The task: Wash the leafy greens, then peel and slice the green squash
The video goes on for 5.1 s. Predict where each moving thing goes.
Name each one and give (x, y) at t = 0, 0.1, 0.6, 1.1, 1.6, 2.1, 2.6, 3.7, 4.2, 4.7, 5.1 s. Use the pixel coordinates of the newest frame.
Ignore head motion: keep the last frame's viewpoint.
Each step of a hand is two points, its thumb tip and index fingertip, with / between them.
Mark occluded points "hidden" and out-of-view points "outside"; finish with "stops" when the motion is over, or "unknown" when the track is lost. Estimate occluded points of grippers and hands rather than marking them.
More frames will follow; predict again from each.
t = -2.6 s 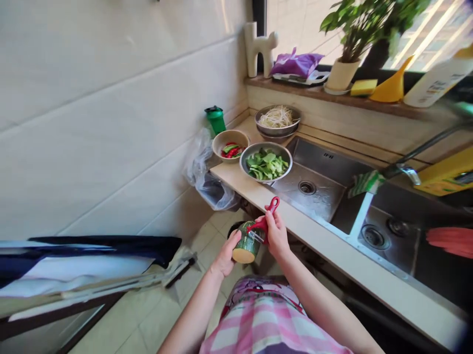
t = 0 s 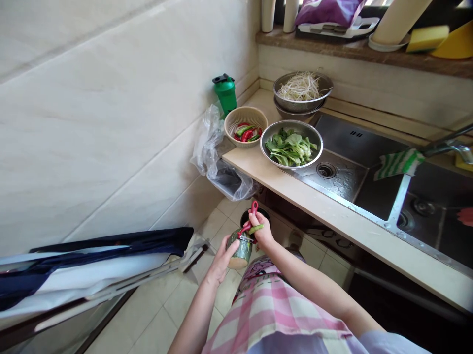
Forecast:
green squash piece: (239, 250) (239, 250) (239, 251) (238, 248) (239, 249) (239, 247) (237, 245) (243, 243) (241, 249) (238, 245) (243, 241)
left hand: (238, 242)/(238, 235) (239, 242)/(239, 235) (239, 250)/(236, 238) (242, 250)/(235, 235) (242, 253)/(236, 235) (242, 252)/(236, 235) (237, 247)/(236, 236) (247, 246)/(242, 234) (245, 249)/(239, 238) (242, 252)/(235, 234) (241, 248)/(243, 232)

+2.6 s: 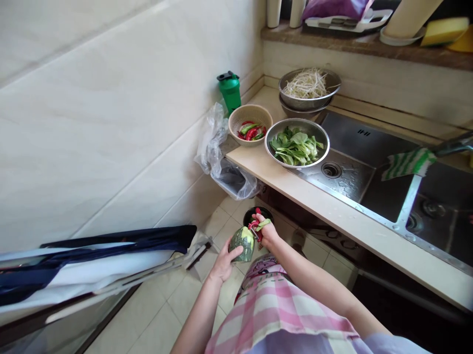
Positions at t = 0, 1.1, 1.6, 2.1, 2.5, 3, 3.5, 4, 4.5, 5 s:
left hand: (242, 246)/(240, 236) (252, 246)/(246, 233) (250, 249)/(243, 237) (246, 251)/(239, 233) (246, 248)/(247, 232) (252, 246)/(237, 228) (253, 248)/(241, 230) (248, 260)/(238, 232) stops

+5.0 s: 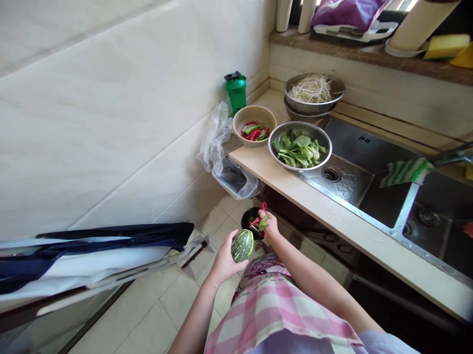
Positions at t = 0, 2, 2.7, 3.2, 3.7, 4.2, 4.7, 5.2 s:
green squash piece: (242, 245) (241, 245) (243, 242) (245, 248) (229, 239) (225, 234) (221, 230) (226, 227)
red vegetable peeler: (259, 216) hidden (252, 221) (259, 216) (259, 216) (261, 214) (266, 214) (273, 218)
left hand: (245, 260)/(238, 231) (242, 251)/(239, 233) (249, 255)/(239, 234) (252, 263)/(240, 237) (218, 238)/(231, 232) (213, 233)/(233, 225) (207, 232)/(232, 222) (216, 237)/(224, 223)

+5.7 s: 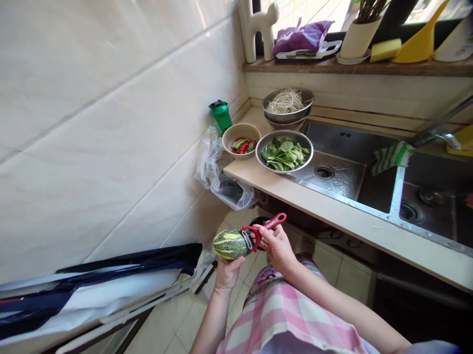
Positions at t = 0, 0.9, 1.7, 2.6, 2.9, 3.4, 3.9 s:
green squash piece: (231, 244) (225, 250) (236, 256) (241, 257) (245, 261) (245, 261) (240, 261)
red vegetable peeler: (263, 229) (271, 227) (263, 225) (264, 220) (255, 223) (256, 224) (261, 220)
left hand: (243, 257)/(234, 237) (234, 265)/(225, 243) (240, 270)/(228, 245) (229, 255)/(244, 248) (235, 253)/(248, 253) (237, 255)/(249, 255) (228, 255)/(247, 253)
right hand: (262, 227)/(267, 224) (267, 226)/(272, 225) (257, 228)/(260, 226) (263, 216)/(264, 221) (253, 223)/(255, 225) (254, 222)/(255, 225) (258, 225)/(259, 223)

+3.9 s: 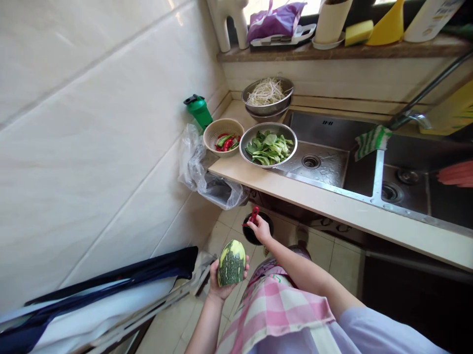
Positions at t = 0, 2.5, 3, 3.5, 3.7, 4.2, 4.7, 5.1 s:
green squash piece: (231, 264) outside outside outside outside outside outside outside
red vegetable peeler: (252, 217) outside stops
left hand: (218, 259)/(238, 253) outside outside outside outside outside outside outside
right hand: (248, 223)/(249, 221) outside outside unknown

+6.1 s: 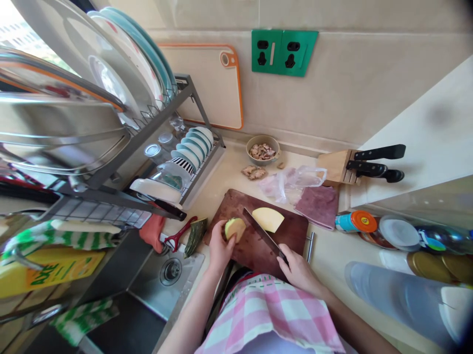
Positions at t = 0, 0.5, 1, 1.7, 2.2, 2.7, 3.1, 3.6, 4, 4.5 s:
green squash piece: (234, 230) (246, 237) (246, 237) (246, 236) (245, 238) (246, 237) (242, 234) stops
black-handled cleaver: (262, 234) (260, 235) (252, 246) (252, 244) (244, 236) (261, 241) (317, 253) (325, 251) (304, 246) (294, 241)
green squash half: (268, 218) (268, 218) (268, 218) (268, 218) (268, 218) (268, 218) (269, 224) (291, 230) (280, 228) (278, 228)
left hand: (235, 236)/(230, 224) (242, 251)/(243, 241) (244, 248)/(245, 239) (244, 247)/(244, 238) (244, 249)/(244, 240) (247, 245)/(245, 234) (264, 228)/(276, 211) (282, 227)/(290, 226) (270, 240)/(277, 235) (273, 236)/(279, 228)
right hand: (281, 257)/(276, 251) (281, 259)/(276, 252) (283, 270)/(274, 264) (283, 272)/(276, 266) (269, 258)/(267, 256) (282, 266)/(276, 257) (328, 291)/(324, 282) (330, 287)/(327, 280) (322, 282)/(317, 276) (317, 274)/(312, 275)

